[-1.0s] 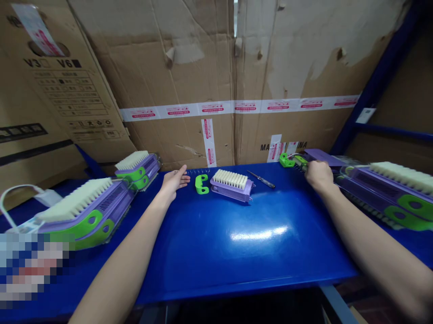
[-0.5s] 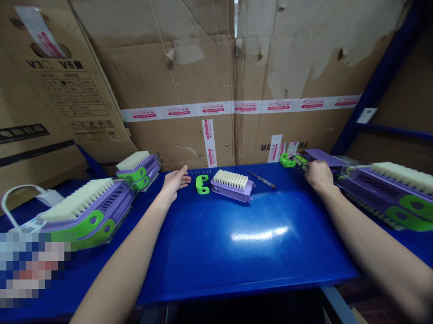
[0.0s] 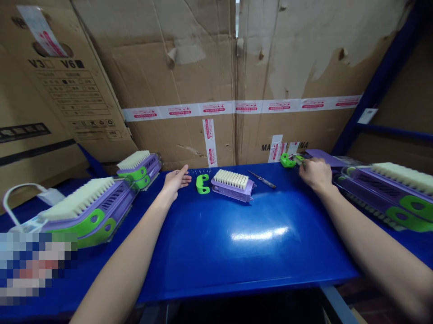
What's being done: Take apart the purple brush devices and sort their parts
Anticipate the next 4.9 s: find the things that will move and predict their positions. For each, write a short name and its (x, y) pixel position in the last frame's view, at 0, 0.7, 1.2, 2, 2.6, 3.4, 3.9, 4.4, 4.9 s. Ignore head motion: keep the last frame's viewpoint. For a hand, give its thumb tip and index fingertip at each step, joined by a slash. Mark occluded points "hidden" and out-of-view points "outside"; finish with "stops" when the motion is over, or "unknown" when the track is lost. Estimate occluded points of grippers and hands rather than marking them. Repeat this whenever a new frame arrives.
small metal screws: (199, 171) (214, 171) (226, 170) (298, 155) hidden hidden hidden hidden hidden
green plastic end cap: (203, 184) (203, 184) (203, 184) (203, 184) (203, 184) (203, 184) (203, 185) (202, 182) (199, 168)
left hand: (190, 164)/(187, 172) (189, 160)/(186, 165) (218, 168)/(212, 164) (198, 169)/(196, 173) (202, 169)/(198, 173) (202, 169)/(198, 173) (207, 174)/(202, 173) (213, 192)/(206, 171) (215, 177)/(198, 156)
right hand: (301, 165)/(302, 166) (291, 162)/(292, 157) (244, 183)/(238, 170) (302, 158)/(305, 154) (302, 165)/(305, 168) (299, 169)/(301, 171) (297, 168)/(298, 166) (289, 166)/(290, 164) (265, 167)/(262, 159)

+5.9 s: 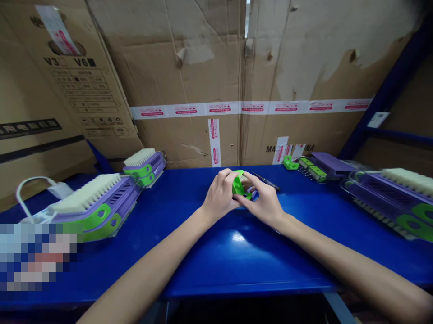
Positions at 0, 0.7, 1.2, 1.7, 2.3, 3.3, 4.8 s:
green plastic end cap: (239, 184) (295, 169) (294, 169) (297, 171) (301, 174) stops
purple brush with white bristles: (251, 191) (239, 185) (239, 185) (225, 182) (214, 176) (222, 176) (241, 181)
left hand: (245, 194)/(239, 172) (244, 202)/(242, 181) (243, 201)/(242, 181) (233, 190)/(227, 175) (212, 182)/(202, 166) (214, 185)/(210, 168) (228, 193)/(231, 176)
right hand: (237, 194)/(238, 171) (298, 176)/(301, 175) (298, 175)/(301, 176) (286, 172)/(290, 172) (273, 176)/(275, 175) (272, 176)/(274, 175) (249, 189)/(247, 168)

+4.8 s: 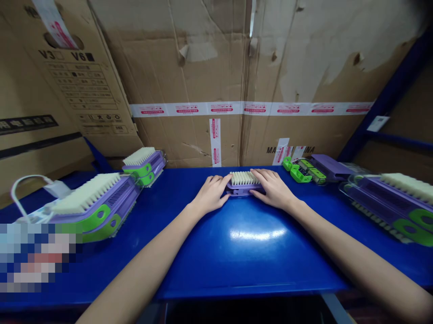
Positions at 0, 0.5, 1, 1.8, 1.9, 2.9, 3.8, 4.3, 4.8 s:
purple brush with white bristles: (243, 183) (243, 181) (246, 180) (246, 178) (247, 177) (241, 167) (241, 170) (246, 177) (267, 160)
left hand: (229, 194)/(233, 177) (231, 193)/(234, 177) (232, 192)/(235, 176) (233, 192)/(235, 175) (233, 191)/(235, 174) (236, 188)/(233, 173) (232, 187)/(232, 173) (235, 190)/(236, 177) (236, 188)/(237, 173)
right hand: (251, 191)/(249, 170) (251, 189)/(248, 169) (251, 188)/(249, 169) (251, 187)/(249, 169) (251, 187)/(249, 169) (249, 186)/(248, 166) (247, 188)/(246, 166) (248, 192)/(247, 169) (268, 171)/(269, 152)

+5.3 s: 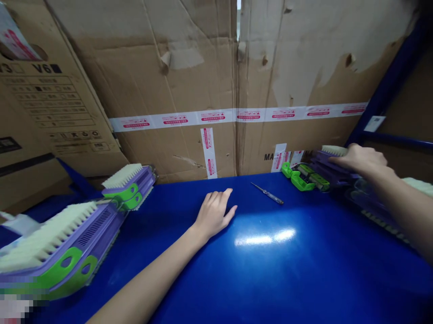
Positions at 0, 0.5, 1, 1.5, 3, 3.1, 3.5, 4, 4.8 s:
purple and green bristle brush: (417, 188) (417, 188) (417, 188) (417, 188) (417, 188) (417, 188) hidden hidden (230, 196)
left hand: (235, 205)/(233, 190) (234, 205)/(233, 190) (232, 206)/(229, 203) (219, 194)/(213, 191) (191, 179)/(183, 190) (201, 200)/(197, 205) (204, 203)/(199, 209) (208, 203)/(203, 205) (221, 196)/(219, 188)
right hand: (325, 155)/(348, 154) (323, 160)/(343, 156) (269, 178)/(268, 169) (260, 196)/(256, 189) (281, 179)/(274, 167) (320, 167)/(316, 152) unknown

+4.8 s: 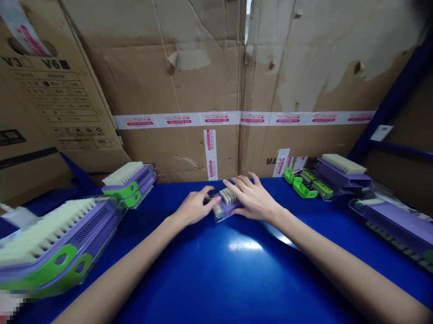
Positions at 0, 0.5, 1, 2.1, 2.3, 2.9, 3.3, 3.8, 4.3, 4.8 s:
purple and green bristle brush: (230, 201) (226, 192) (228, 192) (225, 194) (226, 194) (213, 186) (214, 191) stops
small screwdriver: (270, 198) (270, 198) (270, 198) (270, 198) (270, 198) (270, 198) (270, 198) (265, 198) (261, 188) (257, 192)
clear plastic cap: hidden hidden (247, 193) (247, 196) (248, 195) (257, 191) (268, 187) stops
white roller with green ends: hidden hidden hidden (245, 194) (245, 194) (231, 177) (232, 189) stops
left hand: (220, 200)/(219, 191) (237, 228)/(233, 221) (217, 207)/(215, 205) (228, 206)/(224, 183) (228, 204)/(223, 184) (219, 194)/(209, 176) (218, 199)/(213, 181) (223, 203)/(214, 184) (230, 190)/(224, 181) (235, 188)/(235, 181)
right hand: (232, 208)/(223, 182) (235, 202)/(237, 183) (240, 203)/(243, 181) (245, 202)/(236, 183) (247, 202)/(236, 183) (250, 192)/(255, 169) (264, 186)/(272, 173) (264, 190)/(270, 190) (260, 188)/(259, 187) (256, 191)/(253, 191)

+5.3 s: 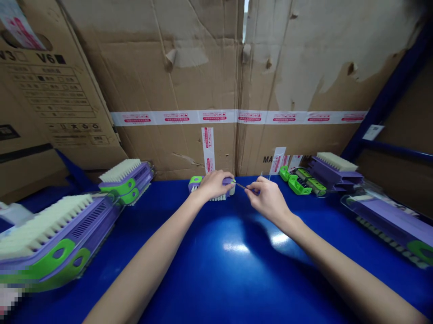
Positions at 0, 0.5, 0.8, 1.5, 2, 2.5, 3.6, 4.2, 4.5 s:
small screwdriver: (250, 190) (247, 194) (256, 192) (255, 196) stops
clear plastic cap: (266, 177) (266, 177) (266, 177) (266, 177) (266, 177) (258, 182) hidden hidden hidden
white roller with green ends: (232, 187) (232, 188) (232, 186) (244, 183) (267, 170) hidden (327, 204) (323, 198) (332, 204)
left hand: (232, 184)/(233, 178) (234, 183)/(233, 178) (233, 182)/(232, 178) (248, 180)/(244, 175) (211, 196)/(207, 185) stops
right hand: (247, 190)/(246, 193) (244, 194)/(244, 196) (253, 192)/(253, 193) (245, 190)/(246, 176) (263, 173)/(269, 165) (258, 177)/(264, 180) (332, 211)/(335, 214) (322, 197)/(329, 199) (269, 189)/(273, 185)

